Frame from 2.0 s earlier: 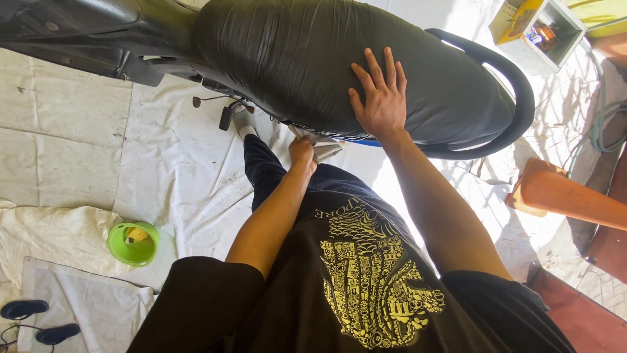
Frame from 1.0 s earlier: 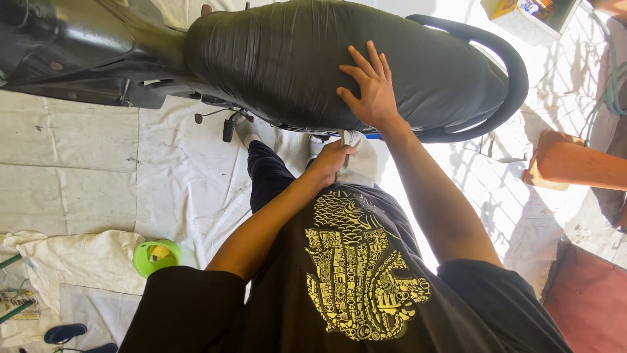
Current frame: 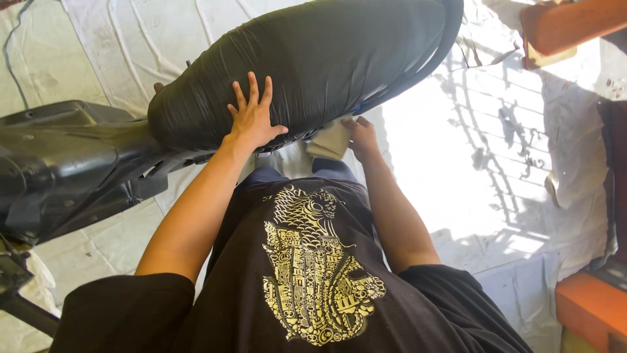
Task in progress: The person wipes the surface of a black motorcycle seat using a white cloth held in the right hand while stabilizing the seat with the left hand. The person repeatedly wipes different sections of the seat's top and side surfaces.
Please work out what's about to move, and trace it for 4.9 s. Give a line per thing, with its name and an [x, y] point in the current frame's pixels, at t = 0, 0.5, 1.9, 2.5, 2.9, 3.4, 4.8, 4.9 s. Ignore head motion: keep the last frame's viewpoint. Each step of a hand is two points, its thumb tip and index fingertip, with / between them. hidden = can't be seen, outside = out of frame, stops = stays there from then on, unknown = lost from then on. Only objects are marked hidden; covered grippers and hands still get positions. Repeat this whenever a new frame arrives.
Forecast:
white cloth: [330, 140] [307, 151] [304, 156] [308, 148] [362, 126] [364, 141] [348, 135] [359, 129]
left hand: [284, 130]/[268, 79] [282, 127]/[283, 79] [284, 128]/[286, 88] [283, 127]/[284, 89] [282, 126]/[282, 90] [280, 125]/[278, 90] [278, 126]/[274, 84] [278, 126]/[274, 85]
right hand: [343, 119]/[346, 119] [313, 143]/[315, 144] [312, 143]/[316, 143] [313, 148]/[320, 142] [373, 118]/[378, 117] [372, 137]/[374, 133] [358, 127]/[358, 129] [370, 122]/[372, 122]

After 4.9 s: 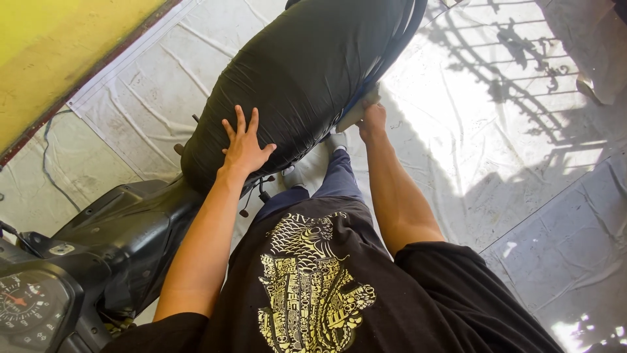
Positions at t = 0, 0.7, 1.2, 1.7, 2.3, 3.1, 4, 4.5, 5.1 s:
white cloth: [357, 110] [352, 114] [347, 116] [324, 141] [346, 118] [352, 118] [336, 127] [361, 105] [364, 103]
right hand: [364, 99]/[367, 97] [355, 110]/[358, 103] [356, 113]/[351, 99] [330, 151]/[325, 130] [341, 115]/[347, 109] [359, 105]/[368, 102] [333, 125]/[341, 123] [361, 103]/[366, 101] [361, 97]/[366, 99]

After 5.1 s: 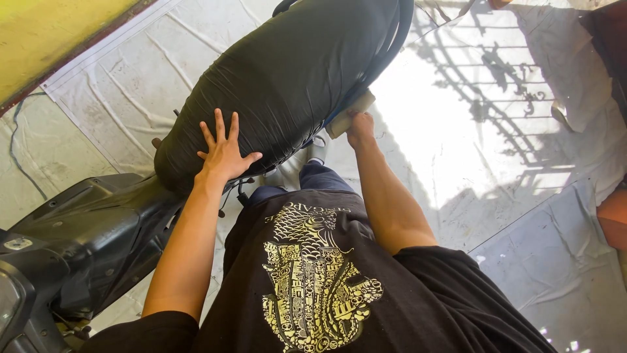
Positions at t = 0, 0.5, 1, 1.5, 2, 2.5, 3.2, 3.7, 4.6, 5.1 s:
white cloth: [349, 114] [336, 134] [314, 151] [334, 131] [346, 120] [330, 138] [325, 145] [306, 160] [296, 170] [327, 135]
left hand: [258, 154]/[234, 115] [263, 153]/[231, 109] [257, 156]/[236, 103] [259, 153]/[238, 103] stops
right hand: [346, 108]/[351, 110] [339, 126]/[344, 126] [319, 148]/[319, 148] [334, 137]/[332, 136] [347, 117]/[349, 113] [335, 138]/[336, 126] [333, 142]/[335, 138] [316, 156]/[313, 151] [300, 155]/[305, 159] [335, 117]/[339, 126]

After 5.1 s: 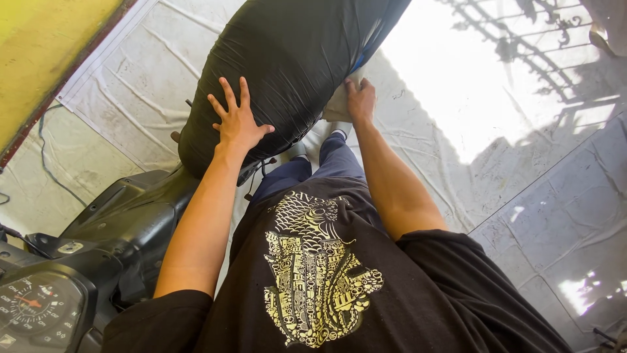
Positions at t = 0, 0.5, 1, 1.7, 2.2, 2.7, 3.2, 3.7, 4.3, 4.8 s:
white cloth: [339, 102] [331, 115] [320, 129] [325, 123] [351, 92] [316, 135] [346, 97] [348, 92] [343, 95] [366, 81]
right hand: [345, 82]/[351, 90] [334, 95]/[340, 100] [323, 115]/[331, 116] [325, 113]/[331, 117] [357, 77]/[362, 81] [317, 124]/[323, 124] [351, 89]/[361, 78] [353, 80]/[355, 74] [348, 82]/[351, 85] [368, 79]/[372, 76]

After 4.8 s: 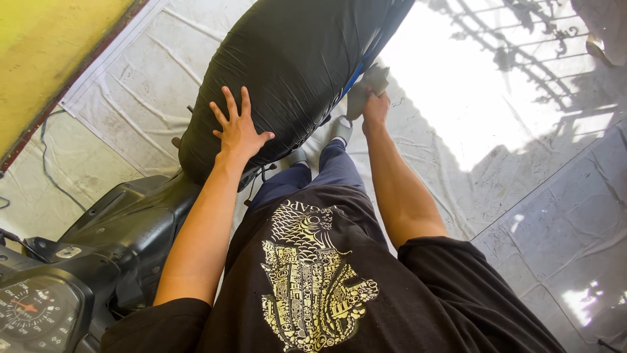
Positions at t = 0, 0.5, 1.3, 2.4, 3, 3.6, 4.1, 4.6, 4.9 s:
white cloth: [363, 90] [317, 135] [337, 96] [307, 138] [302, 147] [310, 139] [337, 106] [349, 91] [309, 140]
left hand: [272, 136]/[243, 89] [271, 132]/[241, 85] [278, 127]/[247, 74] [270, 127]/[229, 81] [272, 129]/[231, 82] stops
right hand: [365, 88]/[369, 85] [324, 120]/[322, 119] [339, 90]/[340, 82] [313, 125]/[314, 122] [310, 132]/[310, 130] [317, 127]/[318, 120] [341, 104]/[343, 91] [353, 87]/[357, 77] [322, 126]/[323, 124]

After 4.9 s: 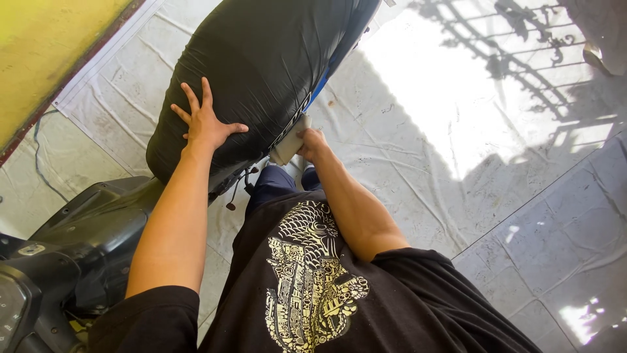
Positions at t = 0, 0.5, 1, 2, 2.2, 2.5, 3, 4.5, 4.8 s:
white cloth: [289, 142] [295, 141] [305, 125] [305, 111] [282, 152] [325, 105] [307, 127] [315, 114] [297, 144]
right hand: [302, 128]/[304, 127] [302, 125]/[303, 122] [310, 109]/[312, 107] [310, 101]/[317, 105] [288, 136]/[294, 140] [334, 88]/[339, 92] [316, 110]/[318, 111] [320, 112]/[321, 103] [306, 119]/[309, 122]

